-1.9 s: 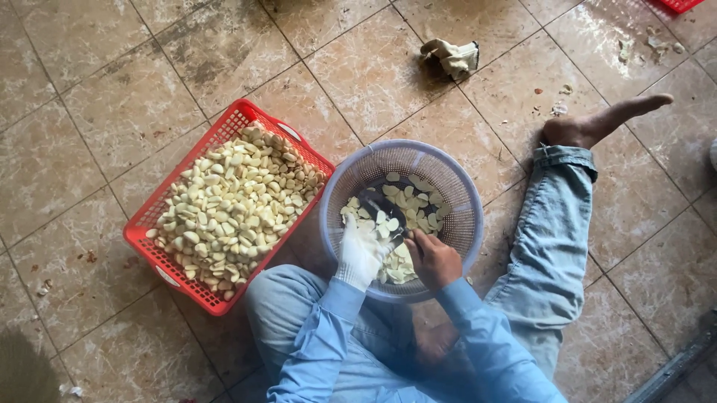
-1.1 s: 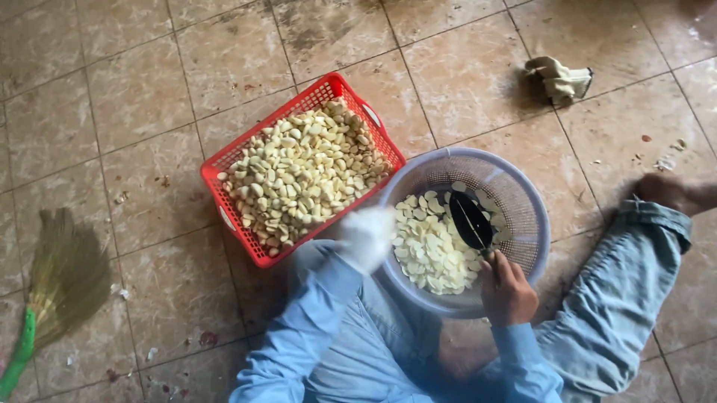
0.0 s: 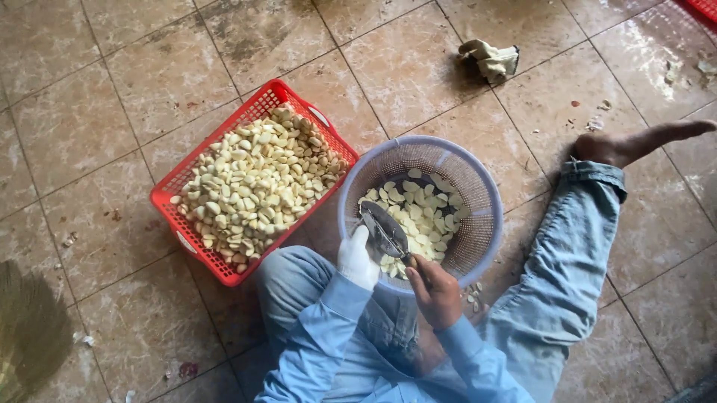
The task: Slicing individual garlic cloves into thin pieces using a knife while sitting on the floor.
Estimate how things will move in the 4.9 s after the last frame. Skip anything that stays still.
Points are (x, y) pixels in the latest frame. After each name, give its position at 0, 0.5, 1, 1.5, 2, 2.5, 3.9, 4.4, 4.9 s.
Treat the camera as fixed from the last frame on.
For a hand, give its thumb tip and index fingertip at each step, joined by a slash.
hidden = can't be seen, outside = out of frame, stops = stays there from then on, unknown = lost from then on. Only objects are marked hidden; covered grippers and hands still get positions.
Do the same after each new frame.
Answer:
dark wide-bladed slicing knife: (387, 232) (395, 231) (402, 215) (394, 232) (402, 224) (405, 222) (420, 216) (432, 212) (433, 216)
peeled garlic clove: (369, 227) (380, 228) (392, 230) (386, 232) (389, 230) (393, 230) hidden hidden hidden
left hand: (369, 217)/(374, 214) (374, 223)/(378, 226) (398, 248)/(387, 224) (369, 203)/(380, 213) (375, 209)/(391, 215) (395, 223)/(402, 214) (413, 240)/(410, 228) (342, 200)/(342, 201) (250, 141)/(251, 145)
right hand: (407, 271)/(411, 256) (416, 264)/(420, 250) (419, 250)/(424, 240) (410, 266)/(414, 256) (419, 255)/(423, 247) (422, 260)/(425, 250) (441, 252)/(447, 238) (451, 250)/(460, 234) (452, 256)/(459, 239)

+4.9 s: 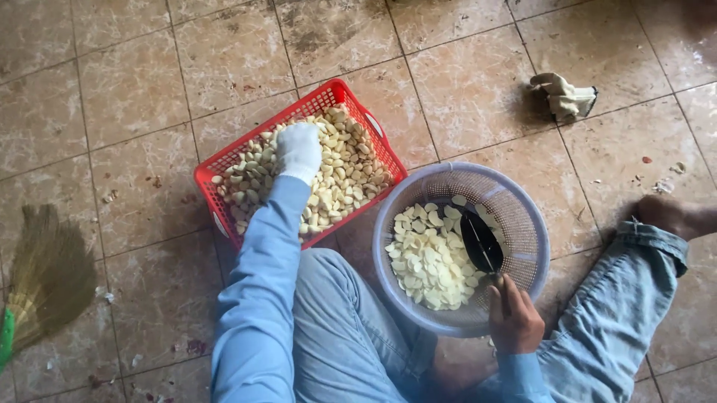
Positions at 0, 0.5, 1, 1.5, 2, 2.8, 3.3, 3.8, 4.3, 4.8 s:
dark wide-bladed slicing knife: (483, 244) (459, 250) (439, 256) (435, 253) (444, 242) (463, 235) (476, 240) stops
peeled garlic clove: hidden (420, 235) (423, 245) (422, 249) (434, 251) (448, 258) hidden hidden hidden hidden
left hand: (310, 133)/(310, 137) (415, 231)/(428, 224) (422, 213)/(428, 236) (413, 220)/(423, 231) (421, 216)/(444, 232) (453, 242)/(449, 249) (473, 277)/(489, 257) (352, 170)/(354, 161) (338, 137)/(335, 139) (317, 151)/(315, 140)
right hand: (495, 290)/(507, 275) (470, 300)/(480, 281) (455, 293)/(462, 281) (447, 292)/(454, 280) (458, 278)/(465, 268) (476, 276)/(487, 264) (488, 280)/(501, 268) (491, 286)/(504, 270) stops

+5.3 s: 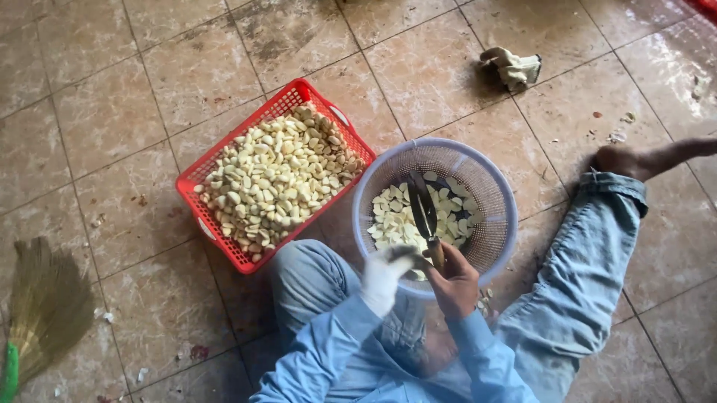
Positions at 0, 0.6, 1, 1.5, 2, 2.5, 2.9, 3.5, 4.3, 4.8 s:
dark wide-bladed slicing knife: (425, 213) (425, 220) (403, 233) (411, 230) (418, 223) (408, 235) (411, 237) (420, 231) (444, 225) (441, 224)
peeled garlic clove: (416, 259) (400, 244) (389, 239) (398, 236) (402, 233) (393, 238) (395, 239) (407, 231) hidden hidden
left hand: (417, 256)/(416, 247) (393, 238)/(406, 232) (370, 229)/(387, 238) (376, 218)/(392, 231) (371, 219)/(406, 218) (373, 199)/(384, 231) (392, 220)/(402, 228) (414, 225)/(418, 245) (277, 185)/(275, 187) (338, 203)/(347, 198)
right hand: (416, 263)/(432, 241) (436, 264)/(440, 254) (420, 266)/(427, 252) (428, 264)/(434, 252) (434, 257)/(441, 245) (430, 270)/(435, 257) (432, 271)/(437, 258) (442, 267)/(448, 252) (462, 265)/(472, 249) (455, 269)/(463, 252)

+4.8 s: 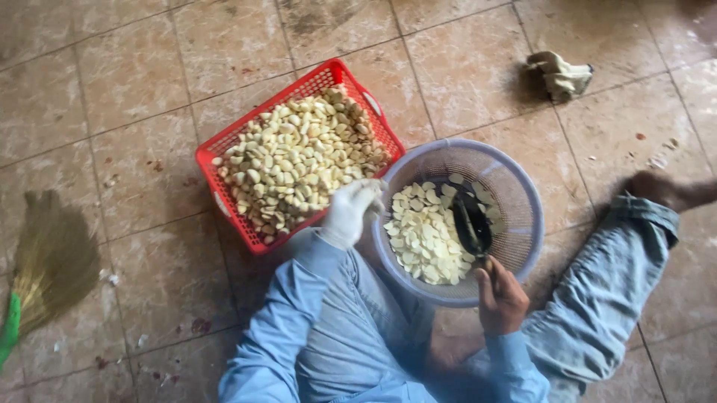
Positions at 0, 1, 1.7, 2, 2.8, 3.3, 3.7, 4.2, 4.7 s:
dark wide-bladed slicing knife: (473, 226) (441, 219) (440, 229) (437, 234) (445, 226) (435, 235) (454, 223) (461, 226) (467, 227)
peeled garlic clove: (375, 190) (424, 229) (425, 231) (425, 230) (434, 232) (425, 234) (437, 237) hidden hidden
left hand: (372, 191)/(381, 187) (426, 245)/(420, 219) (412, 211)/(428, 216) (408, 207)/(434, 206) (429, 211)/(439, 221) (427, 208)/(437, 212) (421, 215)/(448, 226) (448, 266)/(452, 248) (319, 186)/(314, 179)
right hand: (481, 274)/(492, 258) (450, 257)/(458, 248) (452, 264)/(459, 256) (447, 272)/(455, 264) (456, 262)/(465, 253) (443, 274)/(452, 266) (464, 258)/(473, 249) (476, 266)/(486, 252) (479, 267)/(491, 255)

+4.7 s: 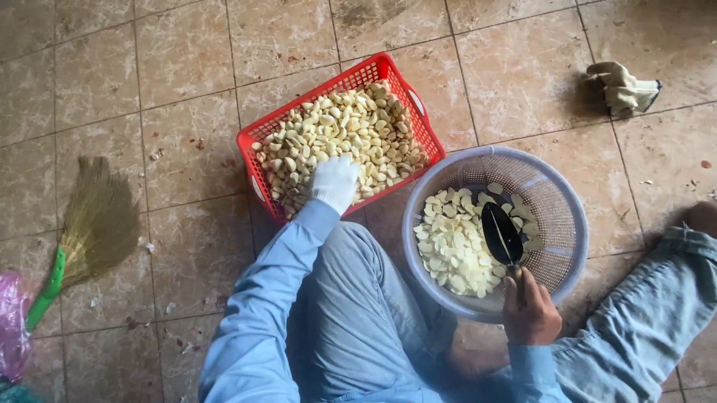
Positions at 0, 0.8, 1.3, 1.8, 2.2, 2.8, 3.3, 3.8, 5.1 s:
dark wide-bladed slicing knife: (503, 236) (487, 216) (483, 221) (458, 248) (454, 246) (471, 226) (473, 223) (472, 235) (501, 236)
peeled garlic clove: hidden (446, 246) (474, 260) (440, 241) (441, 244) (457, 235) (460, 232) (457, 233) hidden
left hand: (353, 177)/(350, 170) (445, 249)/(447, 242) (466, 265)/(471, 257) (445, 258)/(430, 225) (443, 212)/(442, 212) (450, 211)/(460, 220) (445, 213)/(458, 228) (446, 206)/(469, 211) (350, 170)/(350, 168)
right hand: (511, 279)/(527, 268) (468, 270)/(489, 253) (478, 275)/(493, 259) (472, 288)/(484, 275) (464, 287)/(475, 277) (481, 265)/(491, 255) (483, 263)/(494, 254) (483, 276)/(494, 266) (513, 278)/(527, 266)

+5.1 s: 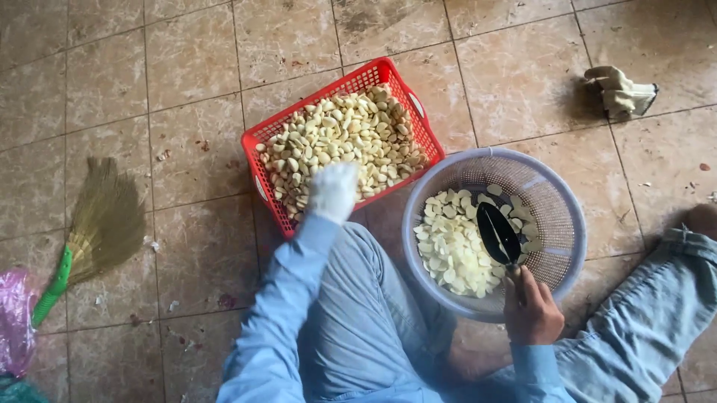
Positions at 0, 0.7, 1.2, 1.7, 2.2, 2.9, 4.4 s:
dark wide-bladed slicing knife: (500, 236) (490, 223) (488, 223) (473, 249) (472, 238) (463, 247) (484, 236)
peeled garlic clove: hidden (416, 214) (475, 258) (447, 240) (448, 241) (458, 242) hidden
left hand: (351, 171)/(352, 169) (420, 224)/(423, 212) (466, 266)/(470, 251) (430, 218)/(457, 226) (431, 222)/(456, 229) (439, 201)/(465, 222) (470, 267)/(471, 246)
right hand: (511, 277)/(525, 266) (478, 271)/(497, 260) (478, 272)/(500, 258) (484, 298)/(493, 286) (479, 280)/(491, 269) (475, 289)/(483, 277) (502, 279)/(513, 266)

